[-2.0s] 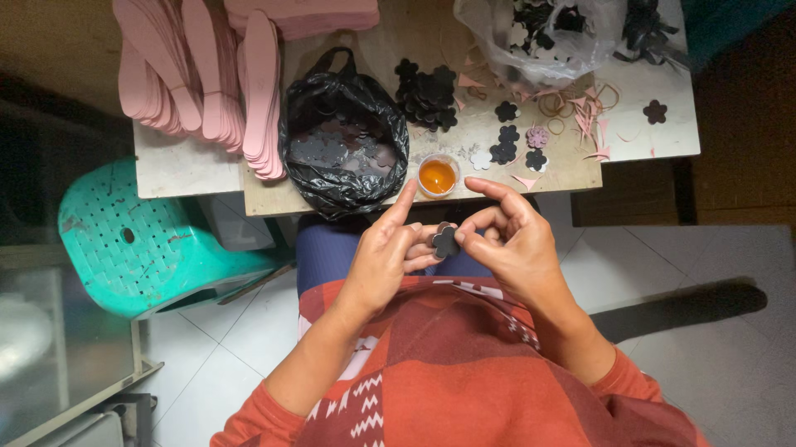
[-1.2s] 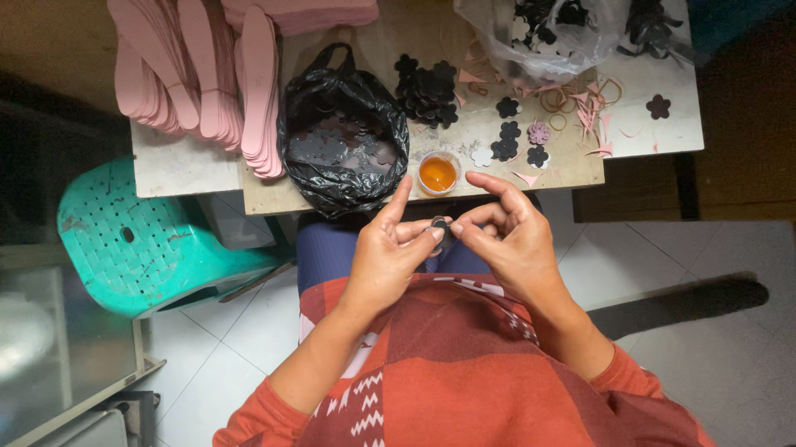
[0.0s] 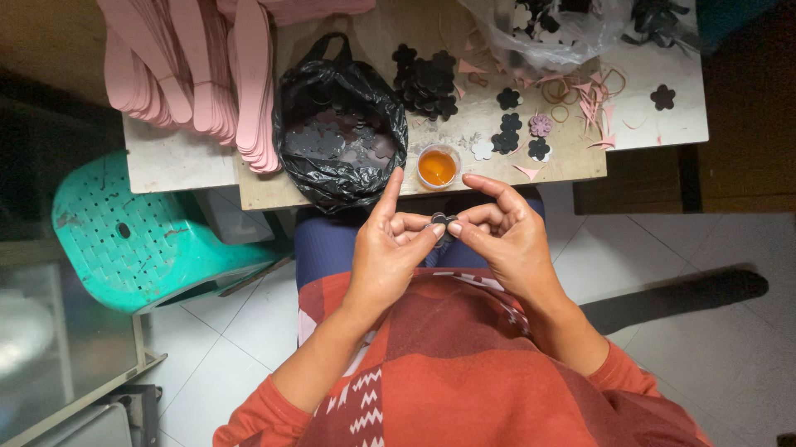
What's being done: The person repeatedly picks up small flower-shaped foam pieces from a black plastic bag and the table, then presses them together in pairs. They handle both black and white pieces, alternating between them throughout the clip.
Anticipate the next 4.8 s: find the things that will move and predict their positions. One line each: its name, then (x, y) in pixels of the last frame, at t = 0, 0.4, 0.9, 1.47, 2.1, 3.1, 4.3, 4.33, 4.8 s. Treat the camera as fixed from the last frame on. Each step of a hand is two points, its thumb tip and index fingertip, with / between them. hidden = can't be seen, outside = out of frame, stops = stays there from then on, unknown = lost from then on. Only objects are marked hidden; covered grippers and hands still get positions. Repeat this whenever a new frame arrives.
black layered foam flower: (442, 223) (440, 225) (440, 229) (437, 221) (413, 208) hidden hidden hidden hidden
black-and-white foam flower: (481, 149) (481, 149) (481, 149) (481, 149) (481, 149) (431, 240) (355, 224) (356, 222) (365, 216)
left hand: (436, 229)/(396, 173) (435, 230)/(393, 176) (426, 216)/(395, 177) (435, 232)/(399, 180) (412, 211)/(373, 173) (433, 237)/(431, 227) (373, 222)/(365, 217) (372, 221)/(367, 216) (369, 215)/(372, 201)
right hand: (456, 229)/(468, 179) (455, 229)/(465, 181) (458, 226)/(467, 179) (455, 227)/(465, 180) (488, 151)/(507, 107) (441, 239)/(464, 184) (400, 202)/(415, 179) (401, 202)/(417, 179) (408, 210)/(433, 199)

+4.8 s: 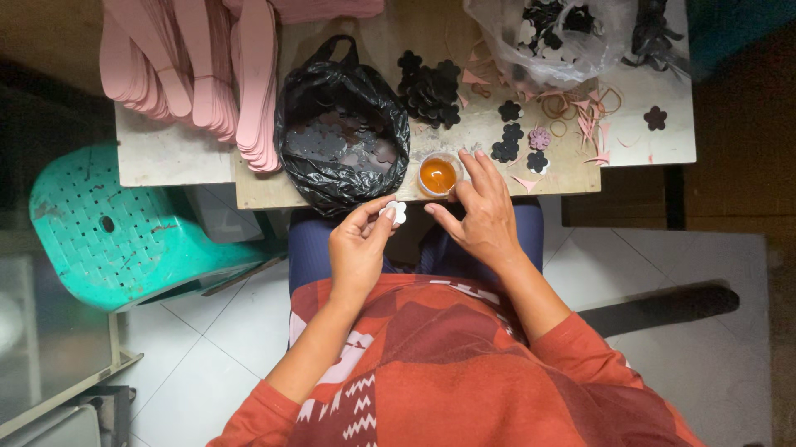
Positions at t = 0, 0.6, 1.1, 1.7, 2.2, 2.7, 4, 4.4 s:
black-and-white foam flower: (396, 212) (417, 217) (418, 220) (425, 230) (416, 231) (404, 245) (437, 238) (443, 235)
left hand: (390, 212)/(392, 198) (405, 221)/(402, 184) (406, 221)/(399, 184) (412, 226)/(412, 193) (319, 137)/(314, 129) (308, 125)/(301, 129) (419, 226)/(423, 217) (419, 218)/(436, 201)
right hand: (430, 208)/(456, 198) (440, 235)/(422, 216) (438, 239)/(422, 218) (444, 233)/(456, 202) (442, 233)/(459, 200) (429, 247)/(443, 213) (457, 234)/(462, 173) (463, 231)/(473, 173)

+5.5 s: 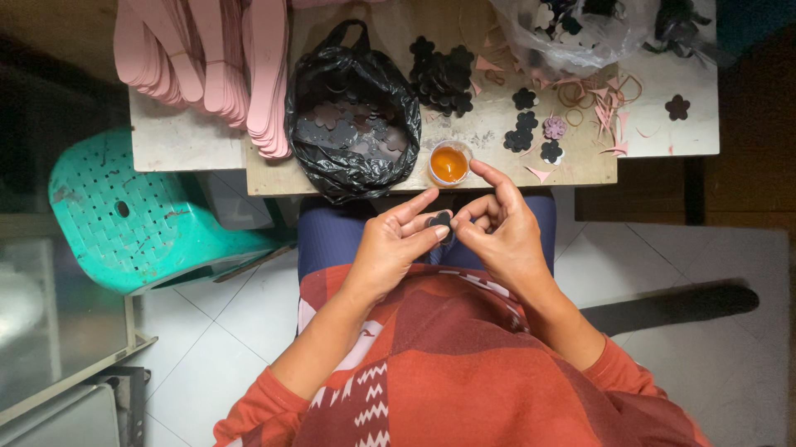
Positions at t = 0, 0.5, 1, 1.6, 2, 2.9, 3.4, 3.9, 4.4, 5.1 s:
black-and-white foam flower: (440, 223) (439, 226) (438, 228) (440, 225) (439, 224) (444, 226) (441, 225) (431, 205) (458, 70) hidden
grey-brown foam flower: (438, 221) (437, 224) (435, 227) (438, 224) (439, 221) (441, 225) (441, 223) (432, 207) (458, 72) hidden
black-and-white foam flower: (551, 151) (551, 151) (551, 151) (551, 151) (551, 151) (551, 151) (551, 151) (551, 151) (553, 152) (477, 196)
left hand: (440, 231)/(436, 191) (436, 231)/(432, 191) (435, 230)/(424, 183) (387, 196)/(394, 191) (437, 228)/(434, 203) (349, 186)/(366, 200) (440, 233)/(436, 206) (433, 201)/(427, 180) (466, 46)/(432, 13) (471, 187)/(480, 180)
right hand: (459, 225)/(475, 165) (457, 227)/(471, 168) (467, 219)/(481, 168) (457, 229)/(470, 175) (450, 233)/(462, 180) (460, 228)/(471, 179) (455, 231)/(466, 183) (551, 149)/(591, 106) (555, 142)/(590, 88) (489, 205)/(523, 155)

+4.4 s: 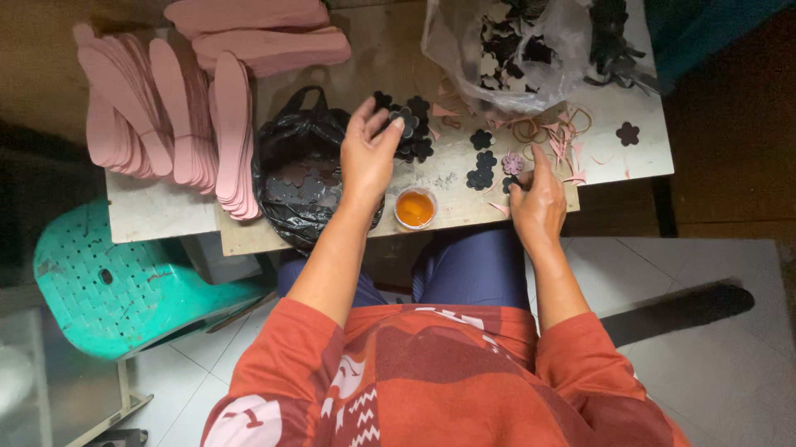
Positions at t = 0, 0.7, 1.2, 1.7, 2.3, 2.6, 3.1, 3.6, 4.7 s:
black-and-white foam flower: (511, 185) (439, 236) (396, 257) (379, 266) (375, 257) (372, 255) (378, 252) (392, 258) (402, 273)
left hand: (406, 102)/(373, 74) (431, 228)/(441, 219) (385, 254)/(386, 224) (373, 263)/(371, 240) (370, 261)/(359, 234) (366, 258)/(357, 231) (365, 254)/(358, 227) (379, 260)/(371, 230) (389, 269)/(386, 239)
right hand: (510, 176)/(533, 127) (448, 245)/(472, 198) (426, 268)/(412, 255) (402, 237)/(412, 206) (399, 234)/(410, 206) (407, 238)/(425, 217) (413, 257)/(423, 245) (408, 276)/(391, 262) (417, 276)/(412, 242)

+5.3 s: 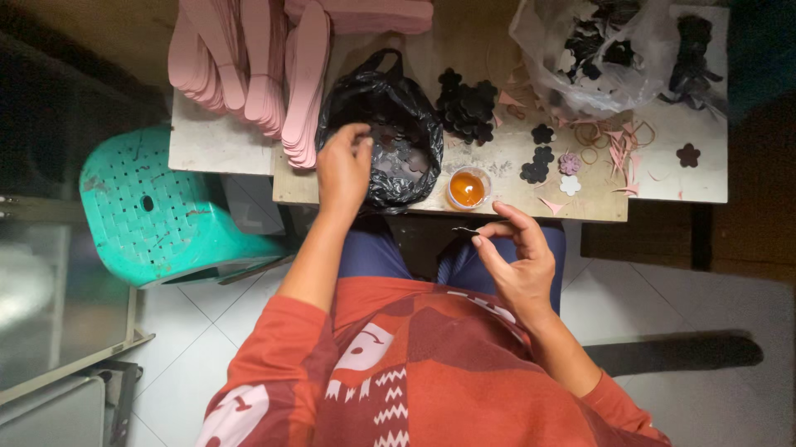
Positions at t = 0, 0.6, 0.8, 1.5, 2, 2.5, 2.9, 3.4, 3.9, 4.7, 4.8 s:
black-and-white foam flower: (464, 230) (462, 235) (464, 238) (463, 256) (459, 268) (456, 275) (459, 271) (456, 254) stops
grey-brown foam flower: hidden (372, 149) (416, 202) (449, 255) (455, 270) (453, 277) (456, 271) (457, 252) stops
left hand: (373, 128)/(367, 115) (375, 128)/(366, 130) (411, 197)/(415, 182) (432, 225)/(456, 225) (442, 237)/(459, 234) (444, 243)/(459, 236) (457, 274)/(458, 231) (451, 261)/(449, 216) (454, 255)/(425, 201) (456, 255)/(432, 207) (455, 256)/(432, 207)
right hand: (477, 242)/(497, 206) (476, 247)/(494, 207) (482, 245)/(501, 197) (485, 255)/(500, 199) (478, 267)/(486, 211) (475, 270)/(480, 216) (472, 269)/(480, 215) (473, 264)/(488, 212) (473, 255)/(489, 207) stops

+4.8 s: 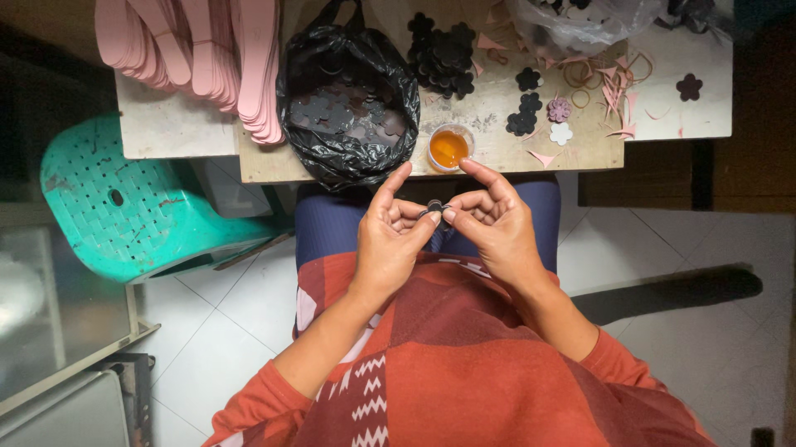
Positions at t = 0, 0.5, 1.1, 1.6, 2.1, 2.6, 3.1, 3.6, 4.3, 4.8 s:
black-and-white foam flower: (438, 210) (435, 213) (436, 210) (436, 211) (443, 208) (449, 203) (450, 200) (450, 199) (459, 196) (461, 11)
grey-brown foam flower: (435, 206) (433, 210) (435, 207) (435, 209) (442, 207) (449, 202) (449, 199) (450, 198) (459, 195) hidden
left hand: (434, 217)/(406, 167) (429, 213)/(404, 170) (430, 212)/(402, 170) (431, 214)/(404, 172) (428, 206)/(407, 171) (439, 207)/(411, 162) (438, 202)/(409, 163) (439, 204)/(409, 161) (460, 203)/(433, 150) (495, 2)/outside
right hand: (451, 215)/(465, 164) (461, 204)/(463, 166) (447, 219)/(454, 173) (449, 214)/(453, 175) (455, 209)/(463, 168) (460, 207)/(472, 161) (460, 206)/(473, 157) (461, 206)/(472, 157) (476, 193)/(488, 139) (542, 90)/(596, 22)

